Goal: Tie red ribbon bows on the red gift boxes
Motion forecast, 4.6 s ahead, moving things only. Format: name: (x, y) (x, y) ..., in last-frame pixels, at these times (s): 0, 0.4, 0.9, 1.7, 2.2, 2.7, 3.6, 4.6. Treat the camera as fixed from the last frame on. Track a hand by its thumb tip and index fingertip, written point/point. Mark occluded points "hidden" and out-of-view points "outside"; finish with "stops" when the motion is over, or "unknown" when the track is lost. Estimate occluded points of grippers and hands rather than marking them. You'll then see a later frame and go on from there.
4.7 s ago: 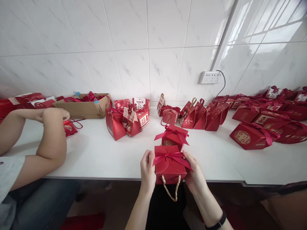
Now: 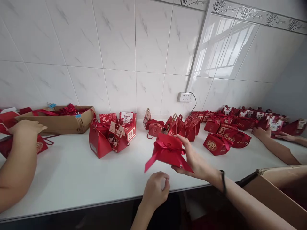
red hexagonal gift box with long ribbon: (170, 151) (168, 179) (163, 180) (162, 182) (161, 182) (161, 182) (160, 181) (162, 183)
left hand: (165, 180)/(169, 178) (157, 177)/(152, 157) (163, 170)/(155, 156) (149, 167)/(146, 160) (152, 175)/(151, 181) (150, 173)/(149, 182) (164, 172)/(161, 163) (166, 173)/(163, 165)
right hand: (173, 165)/(175, 136) (183, 198)/(169, 162) (180, 177)/(175, 180) (190, 161)/(185, 175) (173, 173)/(171, 173) (179, 173)/(175, 171) (180, 189)/(187, 198) (182, 169)/(179, 168)

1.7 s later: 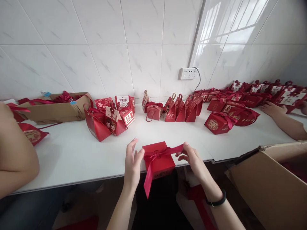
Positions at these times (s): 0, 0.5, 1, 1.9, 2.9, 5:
left hand: (142, 148)/(140, 142) (145, 155)/(145, 160) (144, 153)/(144, 161) (158, 152)/(156, 143) (160, 153)/(157, 145) unknown
right hand: (185, 141)/(179, 154) (166, 152)/(165, 153) (172, 152)/(169, 150) (172, 167)/(179, 174) (175, 149)/(173, 148) unknown

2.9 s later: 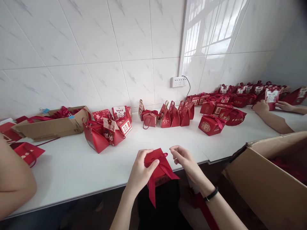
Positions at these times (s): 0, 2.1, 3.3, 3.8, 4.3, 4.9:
red double-happiness gift box with bow and red cord: (207, 108) (207, 108) hidden hidden (163, 126) (150, 130)

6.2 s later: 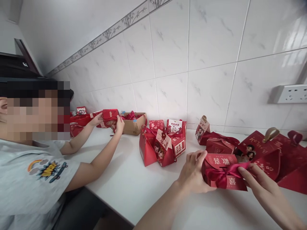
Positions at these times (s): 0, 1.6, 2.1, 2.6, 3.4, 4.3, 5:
red double-happiness gift box with bow and red cord: (224, 172) hidden (204, 172) (202, 169) hidden hidden hidden
large red faceted gift box with ribbon: (110, 118) (110, 118) hidden hidden (232, 169) (240, 176) (237, 174)
left hand: (219, 189)/(208, 152) (123, 118)/(124, 118) unknown

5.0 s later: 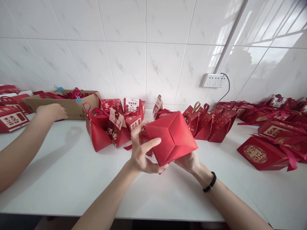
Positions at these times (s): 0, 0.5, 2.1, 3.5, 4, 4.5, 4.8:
red double-happiness gift box with bow and red cord: hidden hidden hidden (159, 130) (171, 131) (172, 133) (158, 136)
large red faceted gift box with ribbon: (171, 138) (173, 141) (171, 143) (83, 130) stops
left hand: (169, 163)/(160, 138) (168, 165)/(146, 134) (164, 164)/(148, 125) (125, 157)/(119, 152) (172, 147)/(153, 123) (158, 143)/(155, 127) (149, 130)/(147, 121)
right hand: (183, 140)/(165, 134) (194, 136)/(173, 132) (203, 173)/(210, 131) (170, 129)/(167, 124) (185, 123)/(168, 127) (190, 129)/(180, 121) (161, 152)/(164, 128)

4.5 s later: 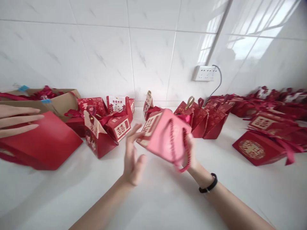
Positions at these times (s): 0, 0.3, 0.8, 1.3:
red double-happiness gift box with bow and red cord: (164, 136) (144, 142) (151, 142) (153, 144)
left hand: (146, 153)/(143, 131) (136, 135)/(134, 123) (144, 137)/(144, 130) (63, 147)/(32, 141)
right hand: (185, 131)/(173, 121) (152, 160)/(156, 130) (157, 156)/(157, 131) (157, 153)/(158, 134)

